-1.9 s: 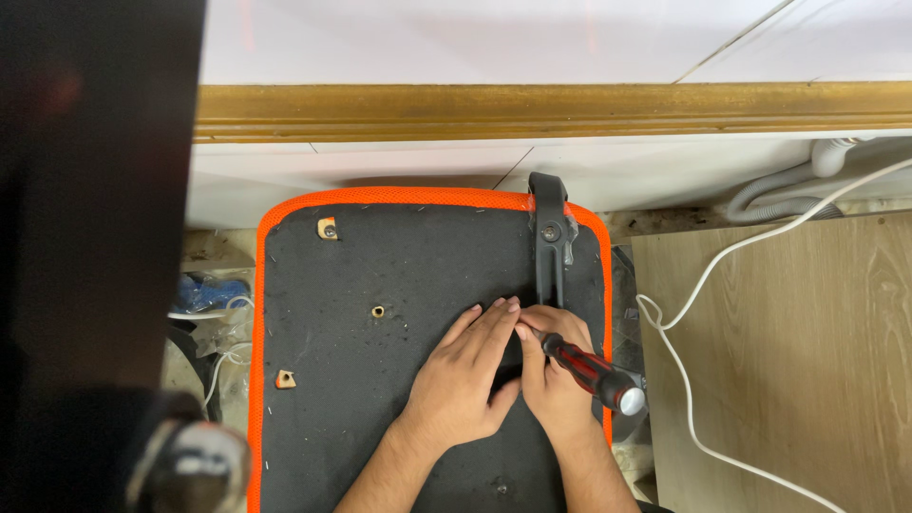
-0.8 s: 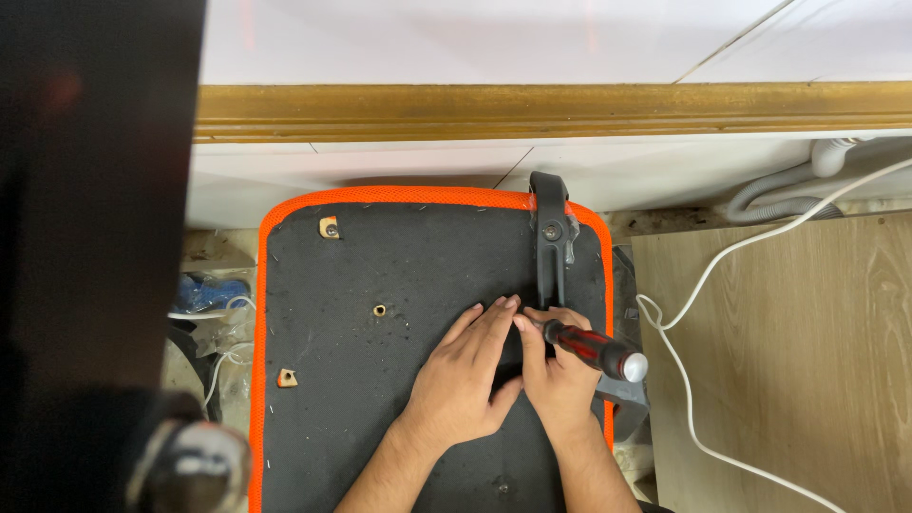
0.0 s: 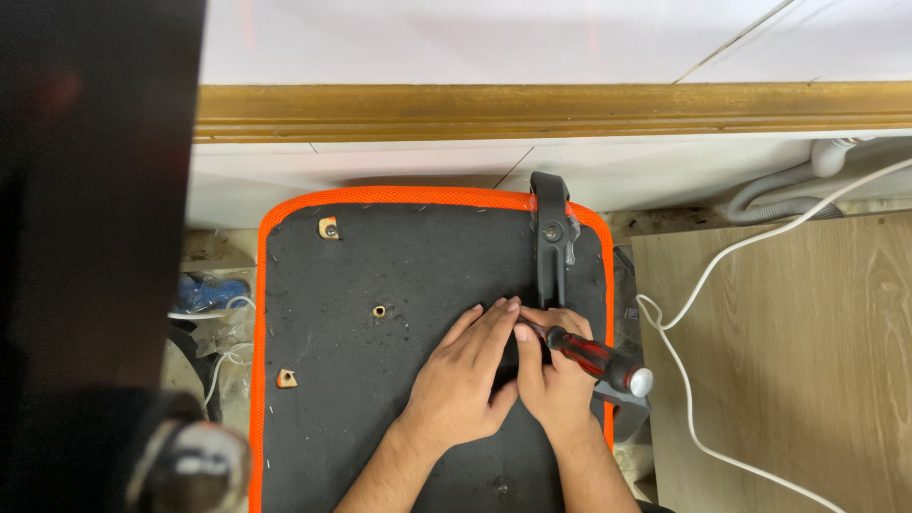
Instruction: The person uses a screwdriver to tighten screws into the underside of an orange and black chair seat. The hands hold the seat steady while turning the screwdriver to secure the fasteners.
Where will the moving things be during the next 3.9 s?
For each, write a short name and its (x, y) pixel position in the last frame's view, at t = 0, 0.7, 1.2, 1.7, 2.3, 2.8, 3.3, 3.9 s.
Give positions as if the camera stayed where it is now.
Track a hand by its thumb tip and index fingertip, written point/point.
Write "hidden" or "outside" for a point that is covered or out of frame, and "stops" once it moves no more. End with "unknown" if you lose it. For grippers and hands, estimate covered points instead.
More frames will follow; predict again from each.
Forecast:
red and black screwdriver: (584, 352) (578, 351) (571, 362) (580, 359) (563, 370) (578, 374) (611, 385) (595, 392)
left hand: (518, 379)/(510, 304) (518, 378)/(511, 306) (518, 378)/(510, 307) (519, 378)/(512, 306) (517, 379)/(510, 306) (520, 382)/(509, 306) (521, 380)/(502, 300) (509, 318)/(503, 306)
right hand: (520, 328)/(524, 315) (520, 326)/(520, 313) (512, 321)/(521, 317) (519, 327)/(529, 319) (511, 326)/(530, 325) (521, 334)/(537, 325) (569, 337)/(582, 332) (561, 343)/(572, 338)

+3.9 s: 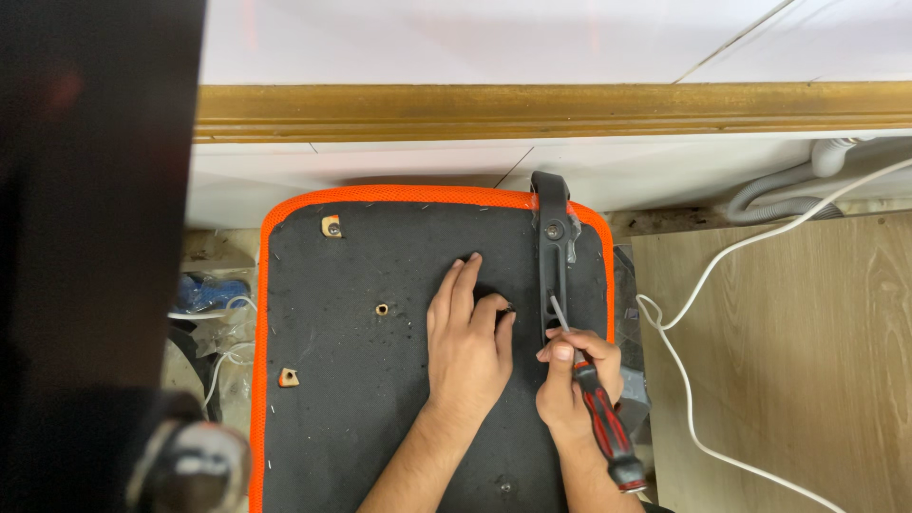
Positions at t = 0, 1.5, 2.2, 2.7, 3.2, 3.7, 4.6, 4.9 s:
red and black screwdriver: (593, 392) (569, 390) (570, 390) (586, 390) (608, 396) (592, 392) (573, 377) (570, 377)
small black screw: (509, 309) hidden hidden hidden (509, 306) (504, 321) stops
left hand: (507, 318)/(501, 306) (509, 314)/(499, 299) (513, 317)/(503, 299) (502, 322)/(507, 297) (515, 324)/(515, 309) (497, 320)/(497, 306) (510, 338)/(502, 320) (505, 335)/(504, 314)
right hand: (559, 343)/(570, 338) (550, 343)/(556, 339) (551, 343)/(555, 338) (566, 346)/(570, 337) (573, 362)/(565, 340) (568, 364)/(545, 340) (533, 360)/(554, 339) (521, 373)/(549, 341)

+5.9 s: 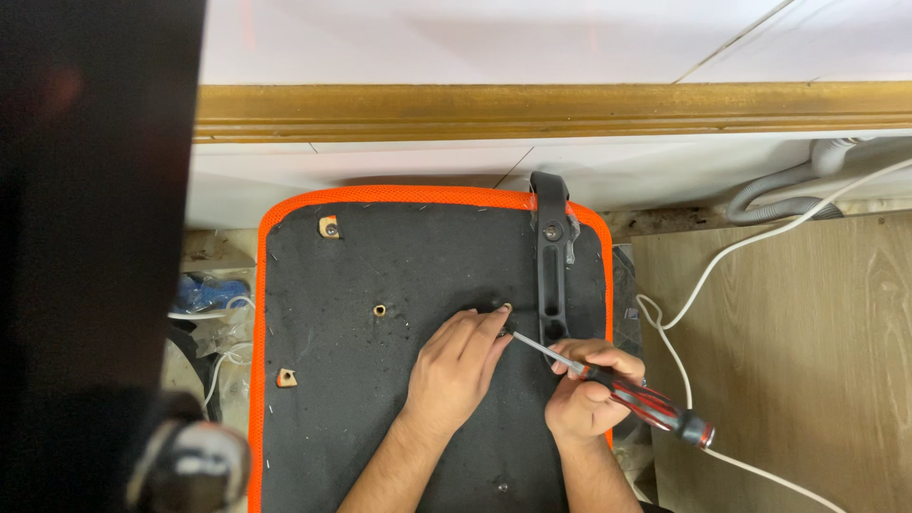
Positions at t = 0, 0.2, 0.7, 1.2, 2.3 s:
red and black screwdriver: (610, 383) (617, 401) (607, 381) (599, 376) (585, 329)
left hand: (510, 337)/(503, 308) (504, 331)/(502, 306) (508, 316)/(513, 283) (510, 315)/(511, 291) (512, 336)/(512, 295)
right hand: (590, 392)/(597, 355) (595, 399)/(607, 364) (586, 379)/(595, 350) (575, 372)/(590, 346) (544, 330)/(553, 290)

